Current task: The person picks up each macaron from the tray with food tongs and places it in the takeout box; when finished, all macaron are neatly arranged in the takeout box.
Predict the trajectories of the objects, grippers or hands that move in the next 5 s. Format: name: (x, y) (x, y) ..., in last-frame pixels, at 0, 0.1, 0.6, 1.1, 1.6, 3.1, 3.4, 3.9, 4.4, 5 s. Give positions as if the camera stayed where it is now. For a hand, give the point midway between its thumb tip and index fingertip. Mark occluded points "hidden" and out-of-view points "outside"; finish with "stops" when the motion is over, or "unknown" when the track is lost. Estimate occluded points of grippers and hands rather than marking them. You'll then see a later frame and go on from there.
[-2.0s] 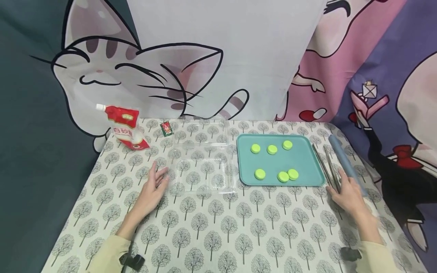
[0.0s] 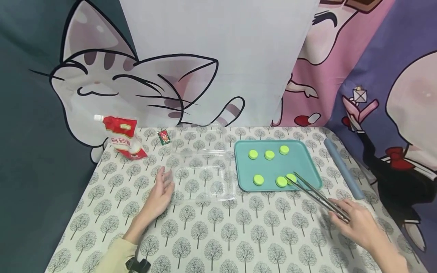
metal food tongs: (320, 197) (319, 197) (316, 196) (313, 186) (297, 173) (215, 169) (211, 169) (217, 167) (241, 162) (279, 169)
green macaron: (292, 179) (292, 179) (291, 176) (287, 164) (269, 152) (192, 166) (188, 168) stops
right hand: (332, 208) (331, 208) (328, 206) (326, 197) (308, 181) (224, 172) (219, 172) (228, 171) (252, 170) (291, 178)

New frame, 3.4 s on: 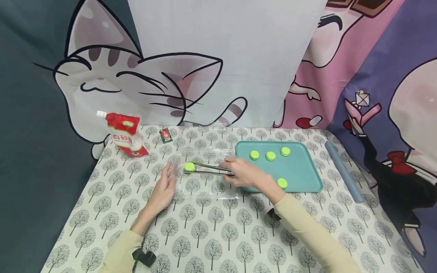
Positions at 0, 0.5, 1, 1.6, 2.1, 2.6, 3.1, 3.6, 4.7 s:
metal food tongs: (212, 168) (218, 166) (243, 162) (281, 170) (299, 186) (307, 198) (308, 199) (306, 189) (247, 165)
green macaron: (282, 183) (282, 183) (282, 183) (282, 183) (282, 183) (282, 183) (282, 183) (279, 170) (223, 157)
right hand: (221, 172) (230, 171) (254, 171) (293, 179) (310, 197) (319, 209) (320, 211) (317, 199) (258, 172)

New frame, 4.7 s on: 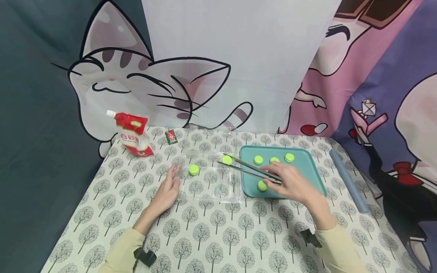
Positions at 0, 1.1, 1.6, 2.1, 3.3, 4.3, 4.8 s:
metal food tongs: (251, 169) (230, 173) (240, 173) (267, 176) (294, 201) (289, 187) (269, 176)
green macaron: (227, 160) (210, 170) stops
green macaron: (262, 185) (262, 185) (262, 185) (262, 185) (262, 185) (258, 170) (239, 163)
right hand: (262, 177) (239, 179) (250, 180) (278, 185) (305, 212) (298, 197) (279, 185)

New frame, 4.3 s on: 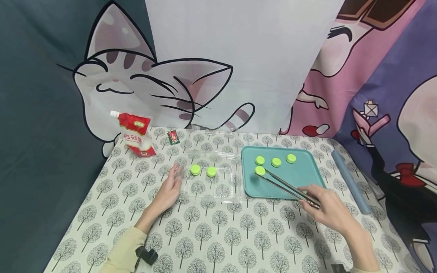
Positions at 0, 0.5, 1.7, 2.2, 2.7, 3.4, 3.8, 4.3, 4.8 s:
metal food tongs: (290, 188) (271, 177) (247, 173) (258, 168) (279, 165) (283, 170) (282, 170) (282, 165) (264, 166)
green macaron: (259, 171) (241, 163) (226, 171) stops
green macaron: (260, 160) (260, 160) (260, 160) (260, 160) (260, 160) (260, 160) (260, 160) (258, 151) (235, 152)
right hand: (300, 198) (281, 185) (256, 178) (269, 174) (289, 173) (293, 178) (293, 178) (292, 174) (274, 174)

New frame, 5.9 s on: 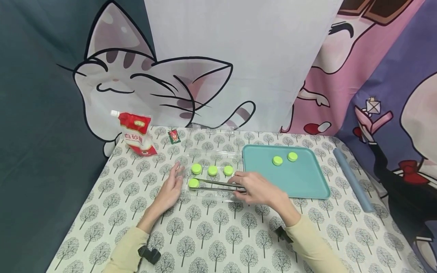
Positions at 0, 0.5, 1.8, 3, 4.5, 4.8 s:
metal food tongs: (221, 186) (223, 184) (288, 171) (298, 178) (258, 183) (246, 188)
green macaron: (277, 160) (277, 160) (277, 160) (277, 160) (228, 166) (215, 178)
right hand: (231, 189) (236, 189) (297, 182) (307, 188) (267, 193) (255, 197)

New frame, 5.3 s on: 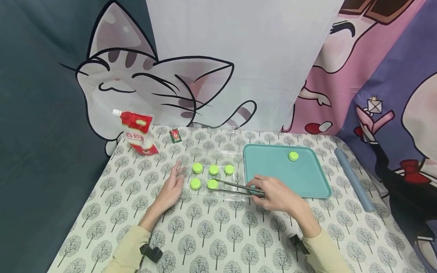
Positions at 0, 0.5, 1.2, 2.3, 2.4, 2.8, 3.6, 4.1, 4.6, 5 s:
metal food tongs: (239, 189) (257, 176) (304, 159) (312, 174) (312, 174) (312, 173) (300, 172) (277, 177) (256, 182) (249, 183)
green macaron: (293, 155) (293, 155) (293, 155) (293, 155) (293, 155) (293, 156) (272, 151) (246, 162) (229, 179) (227, 184)
right hand: (249, 195) (266, 185) (311, 171) (320, 183) (320, 183) (320, 183) (308, 182) (288, 185) (268, 188) (261, 189)

